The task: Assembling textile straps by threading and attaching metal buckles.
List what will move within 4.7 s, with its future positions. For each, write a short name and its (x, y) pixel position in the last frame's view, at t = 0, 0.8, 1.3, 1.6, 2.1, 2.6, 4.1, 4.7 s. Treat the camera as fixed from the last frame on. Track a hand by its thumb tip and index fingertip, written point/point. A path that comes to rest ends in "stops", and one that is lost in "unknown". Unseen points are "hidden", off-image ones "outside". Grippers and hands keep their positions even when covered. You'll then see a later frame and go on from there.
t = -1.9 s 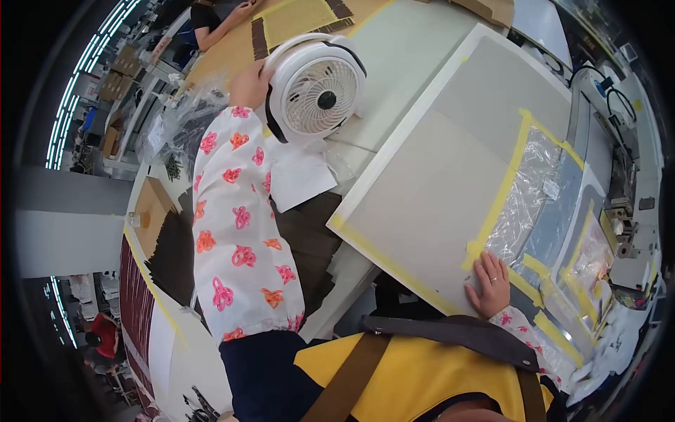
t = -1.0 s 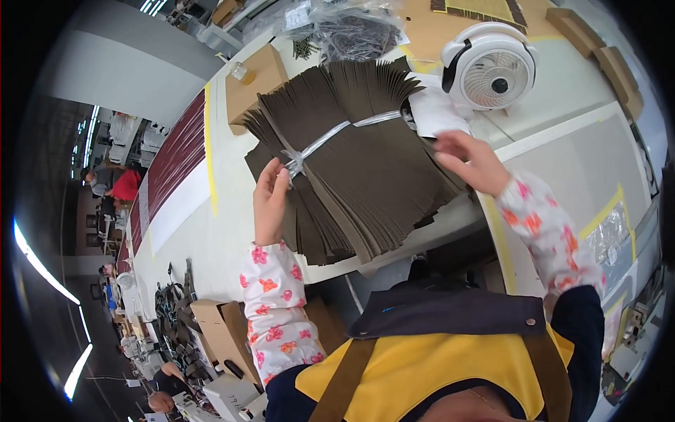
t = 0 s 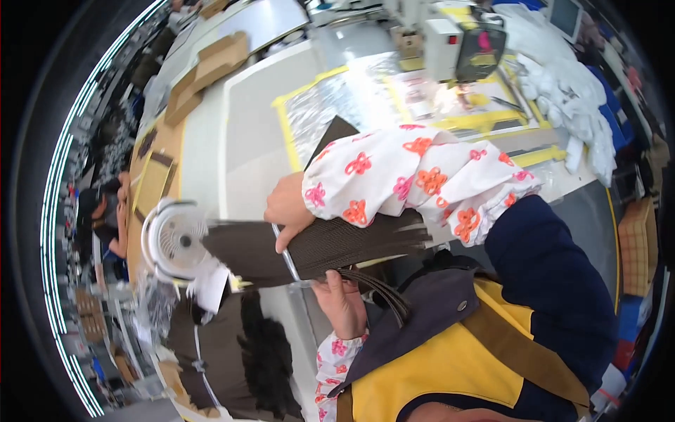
tied bundle of dark straps: (301, 249) (310, 210) (324, 203) stops
white wrapping sheet: hidden (546, 75) (546, 75) (540, 69) (510, 112) (487, 131) (462, 109) (462, 109)
dark fabric strap: hidden hidden hidden hidden hidden hidden (362, 159) (358, 174)
metal slider buckle: hidden hidden hidden hidden (445, 167) (445, 167) (389, 145) (378, 169)
left hand: (328, 272)/(322, 256) (334, 252)/(334, 244) (523, 110)/(520, 113) (545, 88)/(544, 97) (465, 144)/(459, 142) (441, 201)/(433, 174) (347, 154)/(351, 153) (347, 163)/(354, 161)
right hand: (280, 249)/(289, 214) (529, 168)/(535, 153) (570, 48)/(582, 30) (550, 55)/(549, 43) (529, 82)/(524, 72) (507, 88)/(506, 73) (387, 131)/(385, 137) (372, 160)/(370, 163)

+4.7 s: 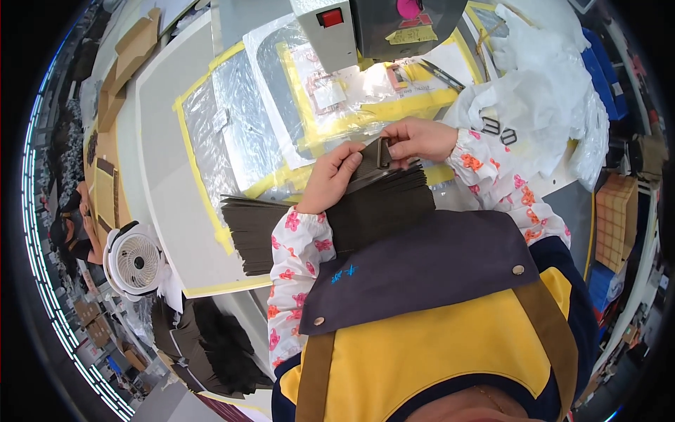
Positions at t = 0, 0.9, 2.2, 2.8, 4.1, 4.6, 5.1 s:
dark fabric strap: (366, 164) (367, 176) (353, 157) (360, 142) stops
dark fabric strap: hidden hidden hidden (413, 166) (354, 181) (381, 147) (355, 152)
metal slider buckle: (384, 154) hidden (372, 138) stops
metal slider buckle: hidden hidden (512, 137) (484, 114) (352, 164) (349, 149) (346, 133)
left hand: (359, 157)/(364, 152) (367, 174)/(363, 166) (337, 140)/(332, 134) (387, 167)/(385, 162) (349, 173)/(342, 173) (364, 160)/(356, 147) (399, 166)/(394, 162)
right hand: (388, 156)/(384, 157) (360, 153)/(362, 153) (423, 129)/(426, 124) (488, 121)/(485, 115) (359, 166)/(361, 166) (405, 141)/(406, 138) (475, 130)/(479, 125)

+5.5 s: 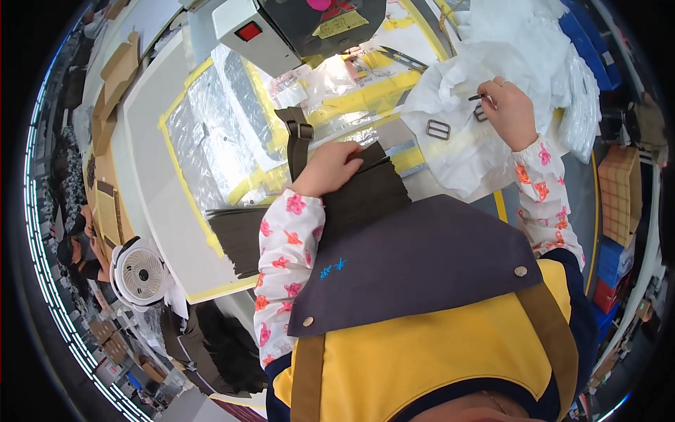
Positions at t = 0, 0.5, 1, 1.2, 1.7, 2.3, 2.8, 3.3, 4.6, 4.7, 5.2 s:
dark fabric strap: (369, 154) (336, 148) (336, 157) (329, 172) (319, 176) (281, 125) (307, 149) hidden hidden hidden hidden
dark fabric strap: hidden hidden hidden hidden hidden hidden (369, 156) (347, 137) (347, 174) (348, 177) (336, 162)
metal slider buckle: (478, 97) (343, 135) (329, 142) (316, 157) (315, 164) (285, 134) (314, 134) hidden hidden hidden hidden
metal slider buckle: (438, 130) (438, 130) (438, 130) (438, 130) (438, 130) (435, 129) (436, 130) (396, 119) (338, 162) (341, 164) (341, 154)
left hand: (363, 157)/(361, 152) (323, 140)/(327, 140) (323, 155)/(319, 148) (315, 170)/(310, 167) (312, 171)/(303, 172) (290, 135)/(279, 125) (362, 162)/(360, 162) (333, 138)/(334, 135) (333, 165)/(325, 167) (336, 169)/(329, 169) (343, 158)/(334, 157)
right hand: (485, 100)/(482, 94) (349, 137)/(348, 124) (336, 152)/(333, 138) (326, 160)/(326, 154) (325, 168)/(328, 163) (433, 123)/(435, 111) (441, 130)/(443, 120) (402, 120)/(404, 115) (345, 161)/(347, 157) (349, 166)/(348, 162) (351, 158)/(356, 150)

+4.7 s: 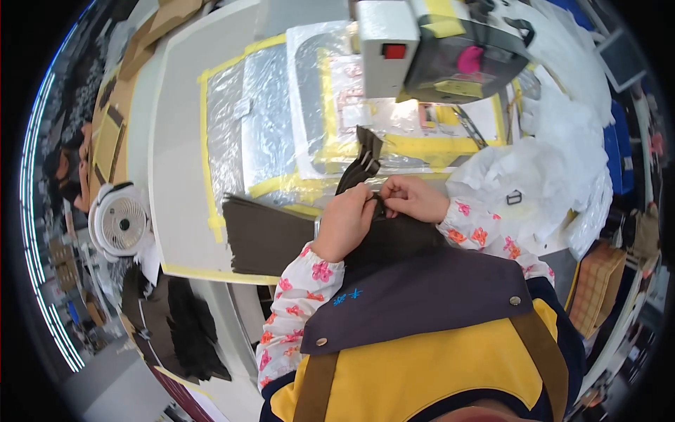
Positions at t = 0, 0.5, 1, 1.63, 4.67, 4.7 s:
white wrapping sheet: (504, 190) (504, 190) (492, 203) (491, 169) (510, 191) (510, 191)
dark fabric strap: (378, 211) (371, 193) (341, 157) (353, 170) hidden hidden
metal slider buckle: (378, 198) (381, 188) (351, 153) (358, 161) hidden hidden
metal slider buckle: hidden hidden hidden (480, 162) (354, 188) (354, 189)
left hand: (373, 203)/(367, 200) (383, 193)/(374, 189) (346, 160)/(338, 145) (425, 134)/(415, 118) (360, 194)/(357, 181) (358, 194)/(355, 183)
right hand: (385, 203)/(385, 199) (389, 196)/(396, 190) (490, 172)/(493, 171) (493, 154)/(498, 148) (364, 188)/(362, 183) (363, 188)/(362, 183)

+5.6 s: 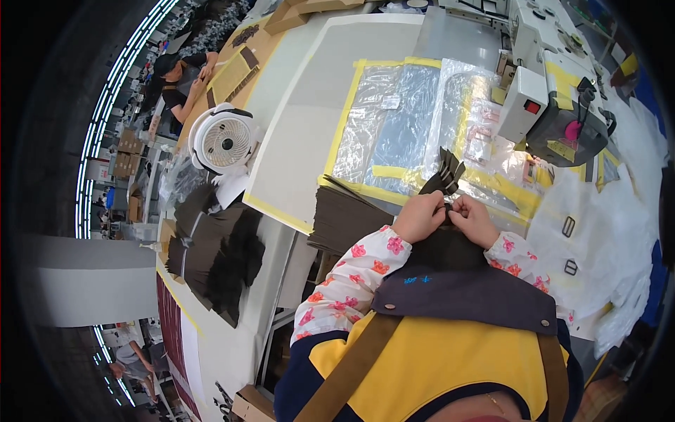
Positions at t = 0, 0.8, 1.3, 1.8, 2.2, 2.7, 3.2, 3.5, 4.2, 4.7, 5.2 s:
dark fabric strap: (447, 215) (408, 159) (442, 183) (442, 183) hidden hidden hidden hidden hidden hidden hidden
dark fabric strap: hidden hidden (468, 229) (473, 207) (451, 194) (466, 211) (454, 213) (452, 209) (437, 211) (407, 157) (431, 184)
metal slider buckle: (448, 206) (411, 165) hidden hidden hidden hidden hidden hidden hidden hidden hidden
metal slider buckle: (568, 226) (568, 226) (564, 225) (530, 206) (487, 185) (486, 211) (461, 212) (456, 200) (440, 203) (441, 188) (441, 174)
left hand: (443, 210)/(438, 207) (411, 173)/(407, 163) (466, 224)/(460, 220) (468, 208)/(466, 205) (447, 189)/(449, 186) (461, 205)/(464, 204) (453, 203)/(456, 205) (448, 200)/(451, 198) (438, 207)/(436, 202) (419, 171)/(412, 160) (466, 217)/(461, 215)
right hand: (450, 213)/(456, 213) (535, 222)/(537, 220) (563, 226)/(567, 221) (638, 204)/(633, 198) (493, 181)/(488, 182) (484, 220)/(485, 216) (465, 210)/(463, 207) (454, 199)/(452, 202) (445, 209)/(450, 210) (542, 238)/(546, 234) (571, 269)/(574, 263)

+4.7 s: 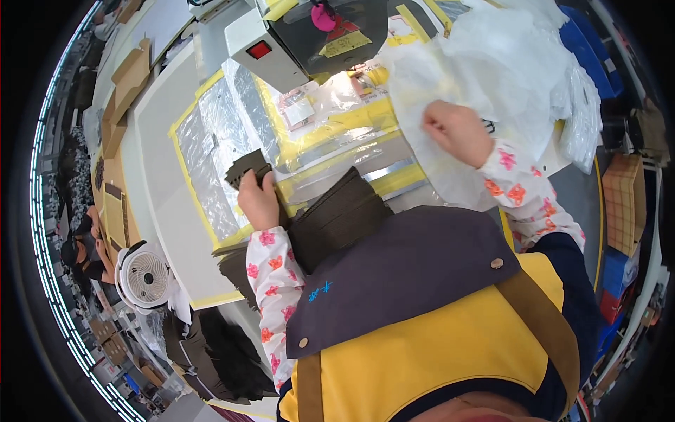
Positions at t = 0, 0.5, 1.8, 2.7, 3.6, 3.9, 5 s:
dark fabric strap: (258, 169) (286, 177) hidden hidden hidden hidden hidden
dark fabric strap: hidden (352, 172) (328, 172) (306, 188) (326, 180) (322, 191) (324, 183)
metal slider buckle: (296, 173) (287, 161) hidden hidden hidden hidden hidden
metal slider buckle: (488, 127) (489, 129) (330, 164) (296, 180) hidden hidden hidden
left hand: (273, 173)/(260, 169) (340, 175)/(337, 175) (317, 171)/(320, 167) (299, 189)/(294, 190) (314, 181)/(308, 181) (317, 194)/(310, 191) (318, 181)/(310, 184)
right hand: (429, 128)/(430, 121) (492, 125)/(489, 118) (336, 150)/(338, 154) (309, 182)/(317, 179) (325, 177)/(327, 173) (322, 183)/(328, 182) (328, 183)/(330, 175)

